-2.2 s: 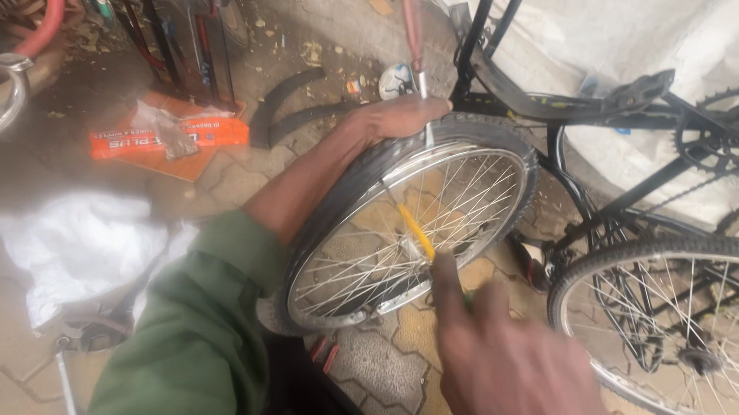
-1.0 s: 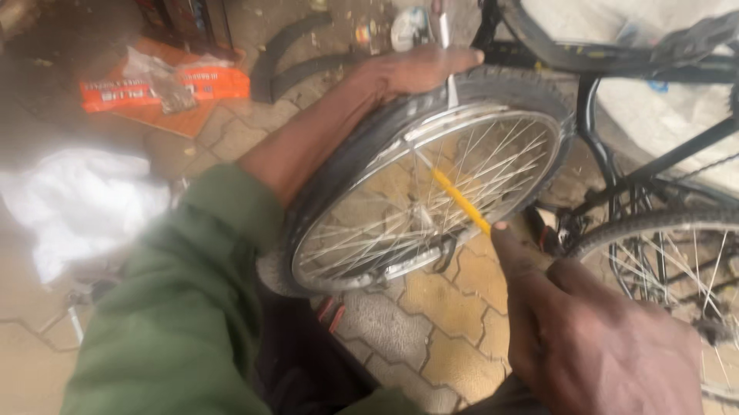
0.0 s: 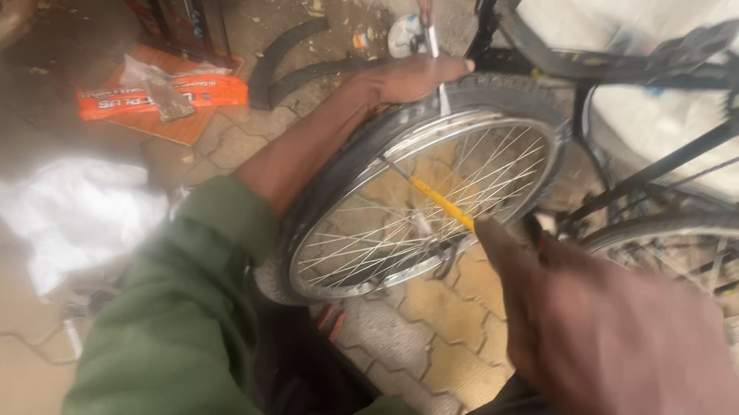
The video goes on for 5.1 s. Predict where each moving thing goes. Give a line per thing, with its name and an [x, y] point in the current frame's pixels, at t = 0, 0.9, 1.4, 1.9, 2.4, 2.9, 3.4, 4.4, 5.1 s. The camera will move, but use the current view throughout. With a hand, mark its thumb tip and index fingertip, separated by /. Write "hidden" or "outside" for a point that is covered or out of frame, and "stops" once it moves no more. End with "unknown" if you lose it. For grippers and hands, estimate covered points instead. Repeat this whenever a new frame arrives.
bicycle wheel with black tire: [420, 203] [426, 212] [422, 212] [428, 221] [437, 227] [440, 224] [444, 236] [469, 251] [475, 256]
yellow screwdriver with green handle: [462, 219] [609, 199] [632, 175] [557, 221] [663, 218] [656, 203] [622, 256] outside outside
red-handled screwdriver: [430, 29] [430, 27] [417, 30] [439, 39] [454, 41] [443, 43] [458, 65] [530, 89] [536, 124]
left hand: [473, 62]/[469, 76] [470, 77]/[454, 99] [463, 74]/[452, 90] [489, 84]/[465, 97] [512, 99]/[472, 101] [501, 99]/[458, 106] [515, 124]/[460, 139] [572, 155]/[541, 150] [545, 124]/[514, 141]
right hand: [519, 280]/[498, 223] [644, 251]/[634, 226] [645, 195]/[623, 173] [571, 276]/[563, 248] [693, 249]/[668, 237] [687, 223]/[651, 203] [643, 314]/[640, 292] [619, 65]/outside [547, 54]/[554, 17]

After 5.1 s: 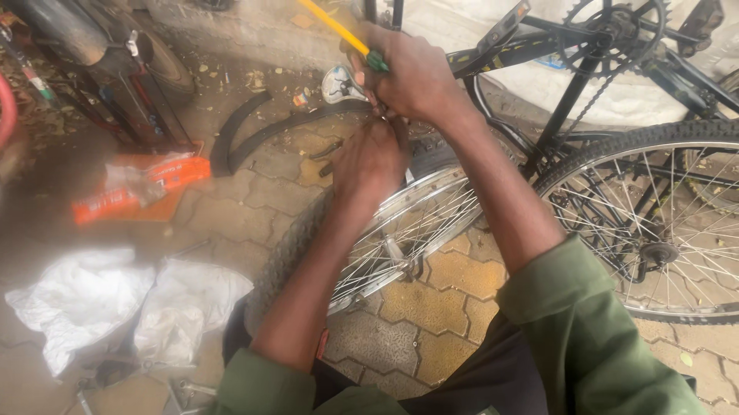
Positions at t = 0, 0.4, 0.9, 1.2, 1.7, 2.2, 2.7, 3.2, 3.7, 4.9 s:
bicycle wheel with black tire: [390, 236] [385, 230] [397, 232] [387, 228] [392, 227] stops
yellow screwdriver with green handle: [337, 28] [513, 111] [520, 205] [539, 238] [565, 220] [533, 236] [510, 231] [577, 208] [532, 219] [501, 219]
red-handled screwdriver: [390, 121] [382, 96] [414, 90] [385, 88] [382, 91] [381, 92] [383, 94] [379, 94] [380, 98] [394, 96]
left hand: [397, 119]/[392, 138] [393, 115]/[376, 141] [425, 112]/[405, 126] [394, 112]/[386, 122] [393, 118]/[387, 132] [400, 119]/[402, 137] [403, 120]/[395, 127] [396, 121]/[394, 127] [396, 119]/[384, 137] [413, 116]/[413, 121]
right hand: [367, 72]/[360, 48] [507, 165]/[525, 129] [527, 257]/[533, 216] [557, 286]/[562, 253] [594, 249]/[586, 227] [560, 277]/[566, 262] [529, 289]/[535, 260] [609, 242]/[601, 231] [541, 253]/[547, 230] [532, 262]/[528, 231]

